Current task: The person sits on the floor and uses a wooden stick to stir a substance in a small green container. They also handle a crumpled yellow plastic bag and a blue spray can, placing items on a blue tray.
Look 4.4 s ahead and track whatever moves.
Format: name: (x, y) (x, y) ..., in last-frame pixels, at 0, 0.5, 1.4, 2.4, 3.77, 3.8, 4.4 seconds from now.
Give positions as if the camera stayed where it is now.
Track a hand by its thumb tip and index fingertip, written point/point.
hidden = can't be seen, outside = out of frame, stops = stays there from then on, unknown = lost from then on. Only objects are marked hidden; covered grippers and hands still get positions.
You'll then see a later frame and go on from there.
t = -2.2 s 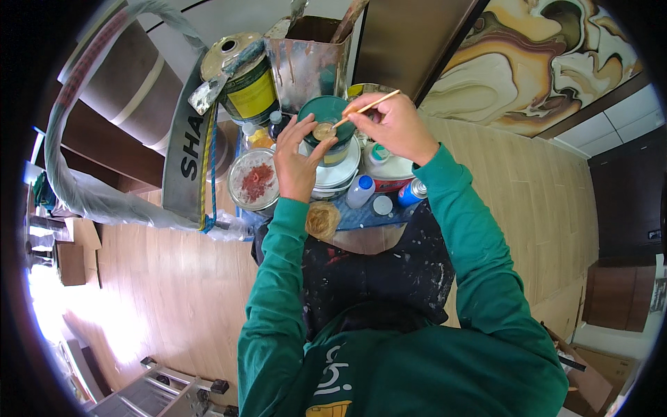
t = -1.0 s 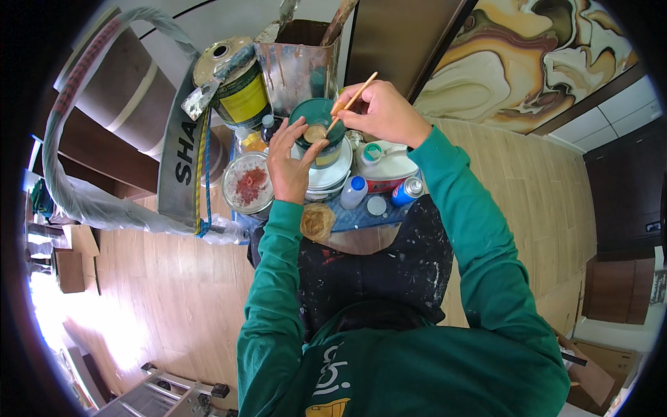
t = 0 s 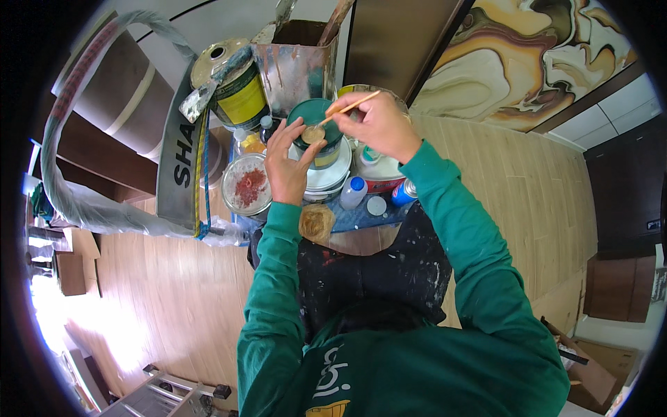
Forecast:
thin wooden-handled paintbrush: (347, 108) (367, 113) (385, 261) (395, 265) (382, 261) (384, 261) (400, 251)
small round gold lid: (313, 134) (312, 139) (318, 266) (319, 262) hidden hidden (322, 258)
left hand: (321, 145)/(304, 128) (322, 149)/(302, 128) (334, 282)/(303, 247) (335, 273)/(304, 246) unknown
right hand: (336, 119)/(330, 116) (349, 124)/(340, 117) (370, 270)/(358, 266) (372, 259)/(360, 256) (363, 254)/(350, 254) (361, 260)/(349, 260) (379, 253)/(362, 252)

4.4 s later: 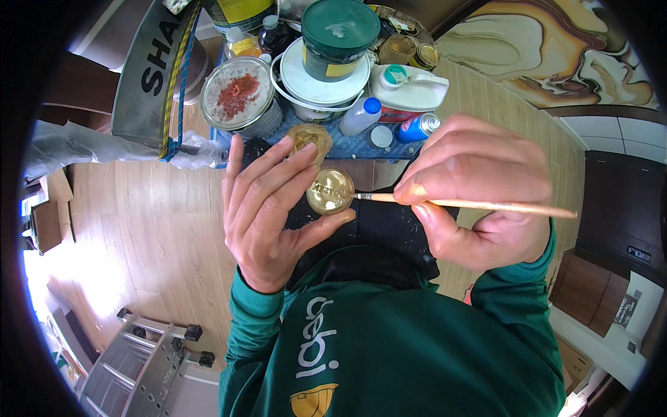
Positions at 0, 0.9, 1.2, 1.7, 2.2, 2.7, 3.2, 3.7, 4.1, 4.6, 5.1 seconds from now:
thin wooden-handled paintbrush: (463, 204) (453, 202) (458, 192) (462, 206) (450, 183) (469, 185) (460, 181) (458, 113) (440, 103) (399, 18) (417, 102)
small round gold lid: (329, 192) (330, 194) (333, 196) (330, 192) (321, 190) (318, 192) (315, 198) (240, 195) (262, 172) (281, 86) (294, 126)
left hand: (348, 210)/(313, 167) (348, 217)/(314, 168) (351, 219)/(317, 170) (349, 211)/(316, 166) (345, 217)/(303, 158) (344, 220)/(298, 160) (339, 221)/(291, 163) (276, 212)/(220, 167) (285, 186)/(244, 146) (292, 108)/(269, 71) (294, 150)/(290, 113)
right hand: (425, 199)/(411, 195) (416, 186)/(405, 183) (415, 187)/(403, 181) (420, 200)/(410, 192) (448, 189)/(435, 179) (473, 193)/(461, 183) (460, 184)/(447, 169) (491, 129)/(467, 103) (483, 122)/(450, 94) (429, 16)/(402, 8) (450, 84)/(411, 83)

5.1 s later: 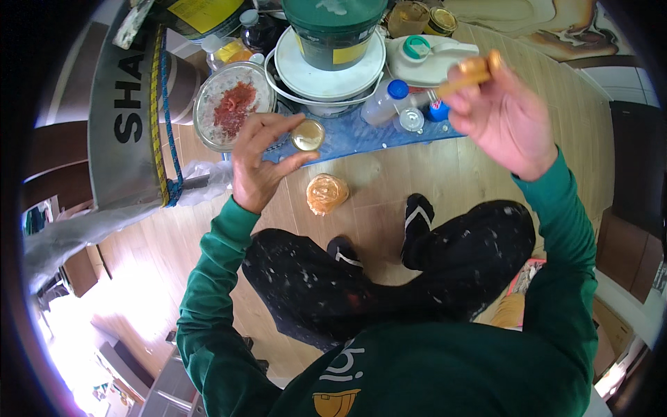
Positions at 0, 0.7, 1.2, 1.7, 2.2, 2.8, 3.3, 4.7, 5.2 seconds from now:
thin wooden-handled paintbrush: (459, 82) (372, 146) (348, 145) stops
small round gold lid: (307, 134) (322, 137) (324, 142) stops
crumpled yellow plastic bag: (326, 194) (326, 194) (326, 194) (326, 194) (305, 197) (285, 217) stops
left hand: (314, 159)/(299, 117) (328, 148)/(316, 130) (320, 170)/(296, 147) (340, 220)/(322, 185) (295, 208)/(299, 196) (280, 226)/(283, 212) stops
right hand: (495, 55)/(448, 59) (381, 153)/(368, 141) (369, 157)/(348, 149) (368, 164)/(350, 154) (389, 206)/(374, 193) (349, 212)/(340, 183) (337, 215)/(323, 188) (339, 208)/(328, 183) (343, 211)/(326, 193)

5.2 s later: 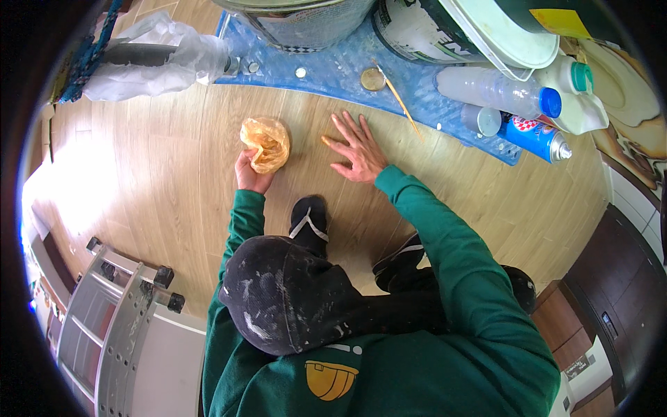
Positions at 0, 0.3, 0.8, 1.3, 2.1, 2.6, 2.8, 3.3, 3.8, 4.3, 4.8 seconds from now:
crumpled yellow plastic bag: (266, 144) (266, 144) (267, 144) (270, 145) (286, 140) (282, 141) (278, 142) (276, 142) (278, 142) stops
left hand: (252, 150)/(263, 134) (251, 150)/(263, 134) (253, 149)/(264, 134) (256, 150)/(268, 135) (273, 145)/(291, 130) (246, 137)/(279, 126) stops
right hand: (333, 166)/(324, 137) (331, 178)/(334, 139) (330, 157)/(331, 139) (323, 144)/(328, 146) (301, 149)/(302, 138) (347, 147)/(348, 136) (346, 150)/(347, 145) (334, 165)/(333, 146) (334, 147)/(330, 133) (322, 143)/(324, 137) (325, 132)/(329, 132)

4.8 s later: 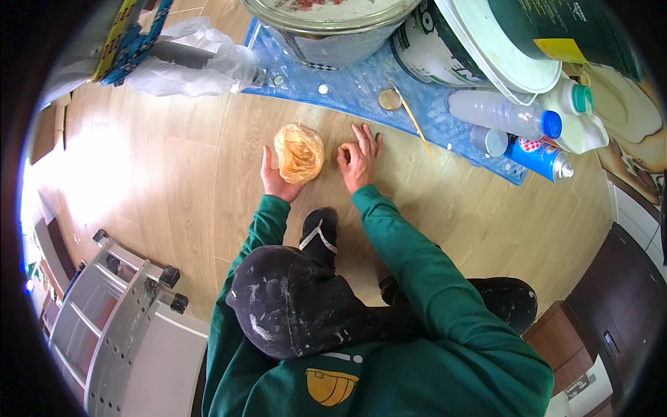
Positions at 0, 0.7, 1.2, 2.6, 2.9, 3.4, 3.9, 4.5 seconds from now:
crumpled yellow plastic bag: (299, 153) (296, 154) (297, 153) (270, 152) (266, 153) (255, 154) (238, 166) outside
left hand: (262, 147)/(297, 139) (261, 148)/(293, 137) (262, 148)/(294, 136) (242, 151)/(263, 134) (239, 153)/(260, 135) (227, 157)/(246, 138) (211, 166)/(230, 144) unknown
right hand: (340, 147)/(344, 147) (357, 160)/(359, 150) (342, 157)/(342, 149) (352, 176)/(372, 140) (323, 183)/(335, 143) (304, 227)/(289, 201) (322, 184)/(312, 178) unknown

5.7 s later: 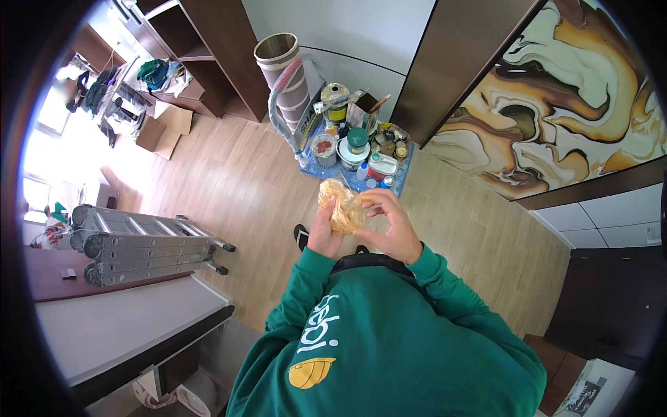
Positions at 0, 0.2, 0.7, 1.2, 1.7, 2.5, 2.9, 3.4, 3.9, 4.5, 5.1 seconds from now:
crumpled yellow plastic bag: (342, 206) (339, 203) (296, 194) (259, 157) (237, 159) (254, 109) (276, 99) (299, 104) (324, 90) (279, 186) (300, 193)
left hand: (333, 200)/(339, 192) (329, 195)/(338, 187) (278, 189)/(304, 193) (252, 168)/(257, 150) (242, 141)/(245, 146) (237, 80)/(280, 89) (251, 68)/(296, 84) (305, 99)/(312, 97) (311, 79)/(320, 78) (284, 190)/(284, 190) (302, 190)/(302, 194)
right hand: (358, 227)/(358, 198) (339, 222)/(346, 181) (295, 179)/(299, 181) (254, 150)/(259, 143) (232, 151)/(192, 128) (279, 90)/(239, 65) (310, 85)/(310, 79) (318, 87)/(316, 79) (326, 104)/(327, 104) (281, 191)/(285, 190) (307, 187)/(308, 191)

